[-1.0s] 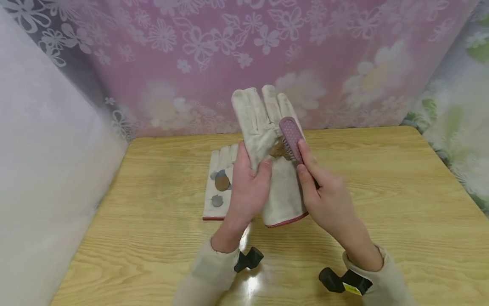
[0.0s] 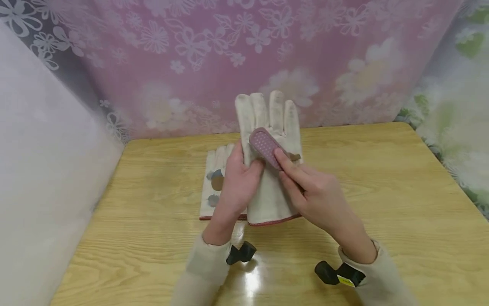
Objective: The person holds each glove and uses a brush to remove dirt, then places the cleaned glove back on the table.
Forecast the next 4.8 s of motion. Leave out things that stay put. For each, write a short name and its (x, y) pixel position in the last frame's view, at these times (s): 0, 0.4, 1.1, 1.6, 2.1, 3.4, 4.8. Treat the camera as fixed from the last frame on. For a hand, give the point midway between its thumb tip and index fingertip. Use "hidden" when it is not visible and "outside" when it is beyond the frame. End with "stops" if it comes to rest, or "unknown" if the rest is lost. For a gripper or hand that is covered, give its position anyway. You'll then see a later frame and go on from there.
plain cream work glove with red trim: (270, 160) (241, 151) (245, 133) (249, 137) (270, 150) (278, 169) (243, 138)
mauve scrub brush: (268, 150) (262, 154) (269, 150) (268, 151) (293, 134) (287, 142) (264, 163)
elongated brown dirt clump: (291, 156) (262, 132) (263, 125) (264, 126) (283, 143) (278, 161) (256, 140)
left hand: (258, 143) (236, 137) (248, 140) (246, 137) (268, 146) (271, 156) (246, 138)
right hand: (283, 165) (276, 169) (281, 163) (280, 165) (298, 151) (300, 157) (279, 177)

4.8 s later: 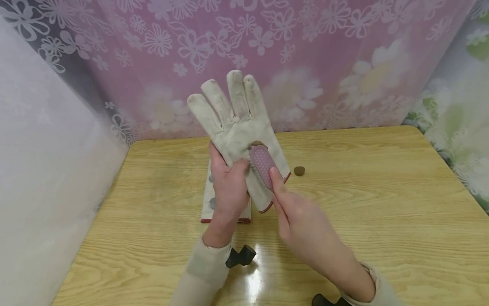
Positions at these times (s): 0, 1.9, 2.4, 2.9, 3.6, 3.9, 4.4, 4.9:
plain cream work glove with red trim: (243, 142) (271, 160) (275, 159) (279, 159) (268, 169) (267, 177) (281, 177) (284, 178)
mauve scrub brush: (264, 167) (293, 155) (297, 150) (292, 147) (284, 153) (293, 165) (281, 168) (283, 159)
elongated brown dirt clump: (257, 144) (274, 149) (278, 149) (281, 150) (270, 162) (273, 169) (281, 184) (280, 175)
left hand: (246, 142) (271, 153) unknown
right hand: (279, 183) (306, 164) (306, 162) (293, 163) (299, 162) (310, 172) (298, 180) (298, 170)

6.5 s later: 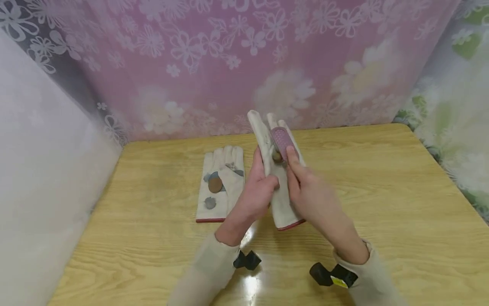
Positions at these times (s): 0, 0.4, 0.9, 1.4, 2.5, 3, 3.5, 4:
plain cream work glove with red trim: (280, 170) (286, 174) (258, 157) (282, 150) (266, 185) (259, 174) (273, 174) hidden
mauve scrub brush: (283, 145) (294, 139) (277, 159) (294, 143) (276, 168) (272, 167) (274, 152) (283, 148)
elongated brown dirt clump: (277, 156) (279, 157) (261, 150) (288, 146) hidden (251, 165) (270, 164) hidden
left hand: (274, 157) (275, 160) (252, 149) (280, 158) (253, 158) (248, 155) (265, 158) unknown
right hand: (290, 161) (301, 153) (289, 169) (297, 154) (297, 180) (288, 183) (285, 171) (288, 161)

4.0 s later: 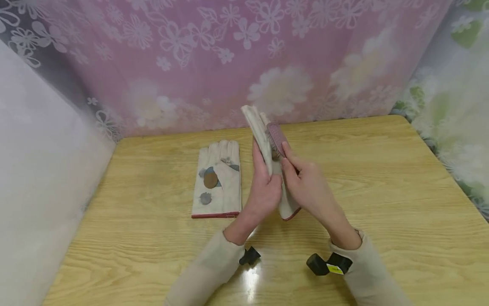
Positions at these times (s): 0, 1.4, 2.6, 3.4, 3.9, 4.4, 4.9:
plain cream work glove with red trim: hidden (280, 175) (262, 175) (271, 182) stops
mauve scrub brush: (278, 141) (301, 151) (315, 148) (316, 146) (317, 144) (321, 141) (322, 140)
elongated brown dirt clump: hidden (293, 164) (303, 166) stops
right hand: (283, 155) (309, 156) (323, 151) (324, 149) (325, 147) (329, 144) (331, 144)

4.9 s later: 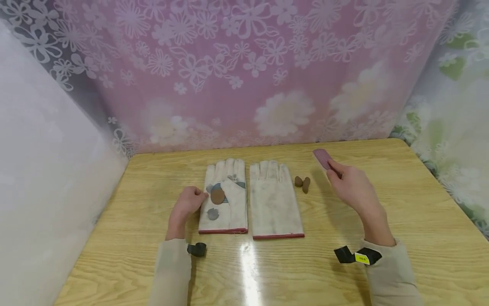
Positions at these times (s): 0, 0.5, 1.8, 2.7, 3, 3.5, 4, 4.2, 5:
cream work glove with blue-grey patches: (225, 196) (226, 196) (215, 161) (272, 177) (262, 173) (269, 180) (263, 176) (262, 178) (257, 177)
mauve scrub brush: (324, 160) (324, 160) (321, 154) (265, 166) (260, 170) (267, 168) (264, 169) (265, 177) (262, 174)
left hand: (209, 198) (214, 190) (208, 164) (270, 173) (258, 166) (270, 172) (263, 167) (258, 167) (259, 166)
right hand: (333, 164) (333, 163) (329, 159) (279, 183) (276, 187) (280, 184) (280, 185) (279, 193) (276, 189)

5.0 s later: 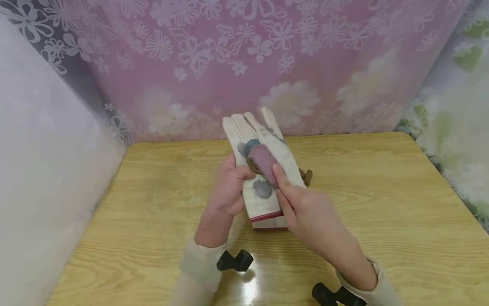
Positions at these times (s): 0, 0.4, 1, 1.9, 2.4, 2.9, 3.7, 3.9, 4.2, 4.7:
cream work glove with blue-grey patches: (263, 167) (272, 170) (259, 165) (260, 168) (276, 175) (258, 165) (289, 186) (268, 174) (275, 175) (243, 162)
mauve scrub brush: (266, 165) (271, 165) (266, 168) (267, 174) (279, 153) (270, 175) (300, 145) (288, 160) (275, 158) (253, 175)
left hand: (262, 157) (270, 160) (258, 156) (259, 158) (280, 167) (260, 161) (286, 177) (269, 164) (280, 169) (254, 159)
right hand: (281, 180) (283, 181) (281, 183) (280, 190) (289, 169) (283, 191) (310, 161) (300, 175) (286, 176) (271, 191)

